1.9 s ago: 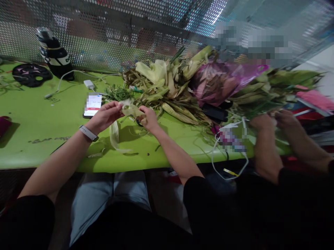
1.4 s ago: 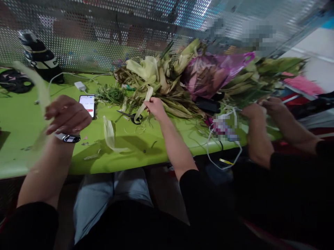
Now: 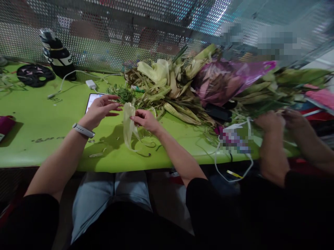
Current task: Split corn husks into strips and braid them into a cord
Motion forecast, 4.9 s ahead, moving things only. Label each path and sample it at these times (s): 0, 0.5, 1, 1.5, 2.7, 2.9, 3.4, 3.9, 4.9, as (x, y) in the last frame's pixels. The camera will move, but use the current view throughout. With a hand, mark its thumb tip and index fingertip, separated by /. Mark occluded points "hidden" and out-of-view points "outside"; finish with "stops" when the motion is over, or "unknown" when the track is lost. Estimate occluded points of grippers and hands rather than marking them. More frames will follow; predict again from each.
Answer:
broad pale corn husk: (128, 125) (131, 118) (131, 123) (131, 122) (130, 126) (130, 127) (130, 123) (105, 93) (131, 125)
left hand: (124, 108)/(123, 102) (131, 119)/(125, 121) (132, 118)/(127, 120) (133, 120)/(127, 122) (129, 125)/(126, 126) (125, 124)/(123, 128) (123, 117)/(125, 118) (98, 92)/(98, 93) (130, 109)/(131, 117)
right hand: (127, 118)/(134, 121) (132, 116)/(138, 119) (129, 119)/(134, 119) (130, 120)/(133, 119) (129, 122)/(133, 124) (130, 124)/(133, 125) (134, 117)/(135, 120) (170, 96)/(169, 99) (126, 124)/(128, 118)

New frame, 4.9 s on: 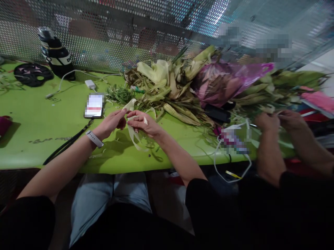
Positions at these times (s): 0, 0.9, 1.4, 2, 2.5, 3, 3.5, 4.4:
broad pale corn husk: (131, 126) (135, 125) (135, 117) (134, 120) (133, 124) (130, 125) (124, 127) (121, 125)
left hand: (129, 110)/(131, 117) (136, 117)/(136, 124) (134, 119)/(134, 124) (128, 109)/(128, 111) (136, 117)/(136, 117) (133, 118)/(135, 118) (134, 114)/(132, 117) (130, 108)/(128, 111)
right hand: (126, 125)/(128, 118) (128, 123)/(133, 117) (136, 107)/(139, 112) (143, 105)/(142, 107) (134, 111)/(133, 111) (132, 112)/(135, 111) (139, 107)/(139, 106) (145, 124)/(145, 121)

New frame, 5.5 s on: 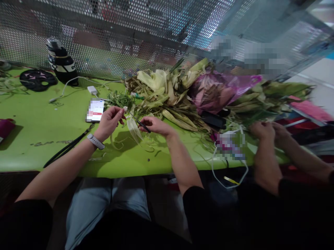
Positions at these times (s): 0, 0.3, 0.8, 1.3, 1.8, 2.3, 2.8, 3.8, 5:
broad pale corn husk: (116, 128) (117, 128) (115, 130) (112, 132) (112, 133) (111, 130) (116, 129) (124, 131) (127, 129)
black-handled scissors: (141, 124) (141, 124) (139, 122) (138, 123) (137, 122) (143, 118) (144, 120) hidden hidden
left hand: (126, 110)/(123, 114) (127, 112)/(125, 115) (126, 110)/(123, 115) (125, 110)/(123, 114) (128, 114)/(127, 117) (125, 109)/(123, 109) (124, 112)/(121, 113) (129, 117)/(128, 109) (129, 115)/(126, 112)
right hand: (138, 132)/(139, 127) (137, 131)/(140, 127) (135, 129)/(141, 126) (133, 129)/(140, 126) (133, 127)/(139, 127) (143, 123)/(148, 124) (146, 127)/(151, 123) (131, 119)/(133, 121) (126, 126)/(129, 127)

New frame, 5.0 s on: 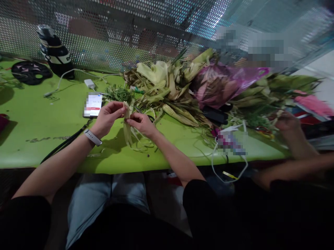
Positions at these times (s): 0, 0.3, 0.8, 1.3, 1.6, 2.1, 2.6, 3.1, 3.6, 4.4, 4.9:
broad pale corn husk: (126, 125) (127, 124) (117, 119) (120, 123) (120, 123) (118, 121) (120, 123) (122, 123) (119, 123) (120, 124) (122, 125)
narrow pale corn husk strip: (131, 127) (131, 129) (132, 124) (132, 125) (132, 126) (139, 111) (129, 119) (131, 119) (131, 124) (132, 133) (127, 122)
left hand: (127, 110)/(124, 107) (130, 112)/(128, 113) (123, 106)/(120, 110) (126, 110)/(122, 113) (126, 110)/(121, 114) (123, 109)/(120, 113) (124, 114)/(121, 115) (123, 113)/(120, 114) (122, 114)/(120, 116) (123, 114)/(119, 116) (124, 118)/(124, 119)
right hand: (124, 121)/(128, 123) (125, 121)/(129, 122) (134, 121)/(136, 121) (131, 119)/(135, 121) (129, 124)/(132, 123) (137, 107)/(141, 109) (125, 110)/(132, 113) (126, 114)/(130, 111) (124, 115)/(128, 116) (132, 120)/(136, 118) (124, 116)/(130, 115)

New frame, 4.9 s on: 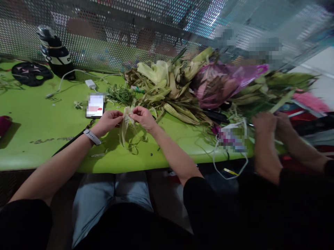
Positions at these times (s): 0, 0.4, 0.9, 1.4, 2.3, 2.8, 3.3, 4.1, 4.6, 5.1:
broad pale corn husk: (125, 125) (125, 124) (126, 124) (125, 123) (126, 126) (133, 115) (153, 104) (135, 114) stops
left hand: (127, 118)/(126, 119) (127, 118)/(127, 118) (129, 116)/(129, 118) (127, 114)/(125, 115) (130, 120)/(130, 116) (134, 119)/(136, 122) (136, 130)/(138, 133) (131, 112)/(137, 121) (134, 118)/(138, 126) (131, 114)/(137, 127)
right hand: (127, 116)/(133, 115) (127, 115)/(133, 115) (127, 116)/(133, 116) (130, 112)/(134, 114) (126, 114)/(130, 109) (136, 102)/(135, 101) (167, 87)/(165, 86) (139, 99)/(138, 98) stops

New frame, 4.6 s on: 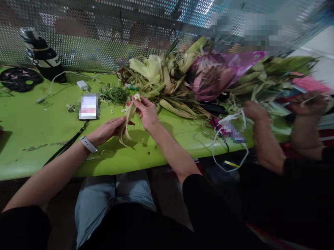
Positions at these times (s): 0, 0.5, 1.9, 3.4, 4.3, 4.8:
broad pale corn husk: (129, 115) (130, 115) (131, 111) (128, 104) (117, 103) (117, 106)
left hand: (127, 118)/(132, 125) (124, 114)/(131, 126) (126, 115)/(131, 127) (115, 110)/(117, 113) (105, 102)/(108, 103) (110, 105)/(113, 107)
right hand: (132, 99)/(130, 98) (131, 100)/(130, 98) (137, 94)/(135, 94) (137, 96)/(137, 98) (134, 121)/(134, 120) (132, 122)/(133, 121)

